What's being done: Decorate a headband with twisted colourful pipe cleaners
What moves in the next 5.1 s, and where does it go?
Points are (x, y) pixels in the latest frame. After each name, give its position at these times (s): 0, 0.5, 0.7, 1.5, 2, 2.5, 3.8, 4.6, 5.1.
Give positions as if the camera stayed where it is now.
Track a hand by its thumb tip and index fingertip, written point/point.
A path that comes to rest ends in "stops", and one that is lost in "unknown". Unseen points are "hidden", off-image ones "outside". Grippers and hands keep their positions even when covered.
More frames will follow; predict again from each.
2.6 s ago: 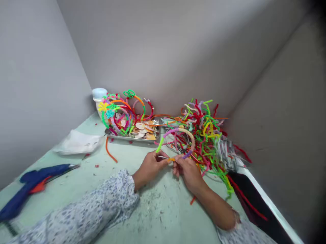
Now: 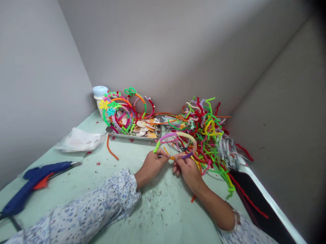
multicoloured wrapped headband: (179, 134) (180, 130) (181, 131) (182, 135) (181, 135) (180, 134) (182, 141) (176, 128) (176, 128)

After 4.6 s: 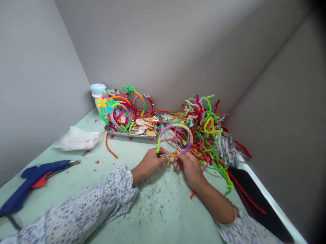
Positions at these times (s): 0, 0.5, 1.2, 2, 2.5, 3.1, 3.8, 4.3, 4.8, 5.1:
multicoloured wrapped headband: (175, 125) (175, 126) (174, 127) (172, 132) (175, 125) (175, 126) (174, 128) stops
left hand: (169, 158)/(171, 158) (170, 159)/(170, 157) (169, 157)/(167, 158) (167, 158)/(165, 159) (167, 153)/(165, 152) (167, 155)/(170, 155) (167, 156)/(170, 155) (168, 155)/(169, 157) stops

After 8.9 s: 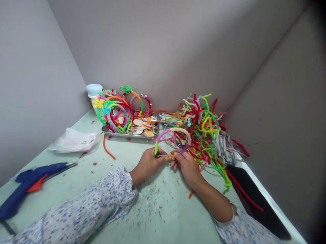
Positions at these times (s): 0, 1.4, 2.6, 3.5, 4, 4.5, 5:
left hand: (168, 157)/(168, 157) (166, 156)/(164, 158) (165, 149)/(164, 155) (166, 152)/(168, 153) stops

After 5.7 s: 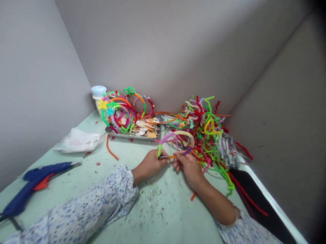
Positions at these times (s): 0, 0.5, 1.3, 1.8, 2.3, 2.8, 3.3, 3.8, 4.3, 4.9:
multicoloured wrapped headband: (177, 133) (175, 130) (174, 135) (174, 135) (174, 132) (169, 127) stops
short orange pipe cleaner: (172, 157) (171, 157) (171, 157) (171, 156) (171, 158) (174, 152) (181, 152) (182, 150) (180, 149) (180, 150)
left hand: (170, 161)/(168, 162) (171, 159)/(169, 161) (170, 158)/(167, 160) (169, 158)/(168, 160) (167, 157)/(166, 161) (168, 155)/(166, 161) (165, 146)/(167, 146) (162, 144)/(165, 147) (161, 145)/(164, 147) (162, 147)/(163, 148)
right hand: (176, 152)/(175, 155) (176, 154)/(175, 155) (175, 153)/(173, 157) (176, 153)/(174, 156) (175, 153)/(173, 155) (172, 152)/(169, 158) (179, 150)/(178, 157) (178, 151)/(176, 153) (191, 148)/(189, 148) (214, 160)/(211, 161)

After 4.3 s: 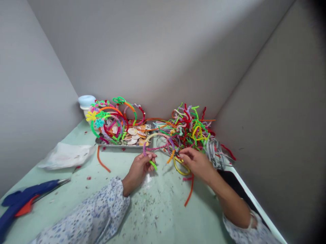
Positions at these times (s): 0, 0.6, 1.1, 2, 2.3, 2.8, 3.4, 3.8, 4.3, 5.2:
multicoloured wrapped headband: (158, 134) (159, 136) (159, 137) (158, 138) (158, 138) (158, 138) (159, 138) (158, 138) (159, 140) (158, 141)
short orange pipe cleaner: (171, 157) (171, 158) (171, 159) (170, 160) (170, 160) (170, 161) (170, 161) (171, 161) (168, 166) (169, 164)
lime green pipe cleaner: hidden hidden hidden (200, 154) (208, 147) (241, 131) (264, 130) (235, 132) (178, 157) (175, 156)
right hand: (181, 156)/(179, 155) (202, 165)/(200, 166) (201, 158)/(199, 157) (205, 151)/(203, 150) (209, 147)/(207, 145) (237, 134)/(240, 134) (263, 132)/(270, 132) (234, 132)/(234, 133) (182, 161)/(180, 161) (206, 134)/(207, 135)

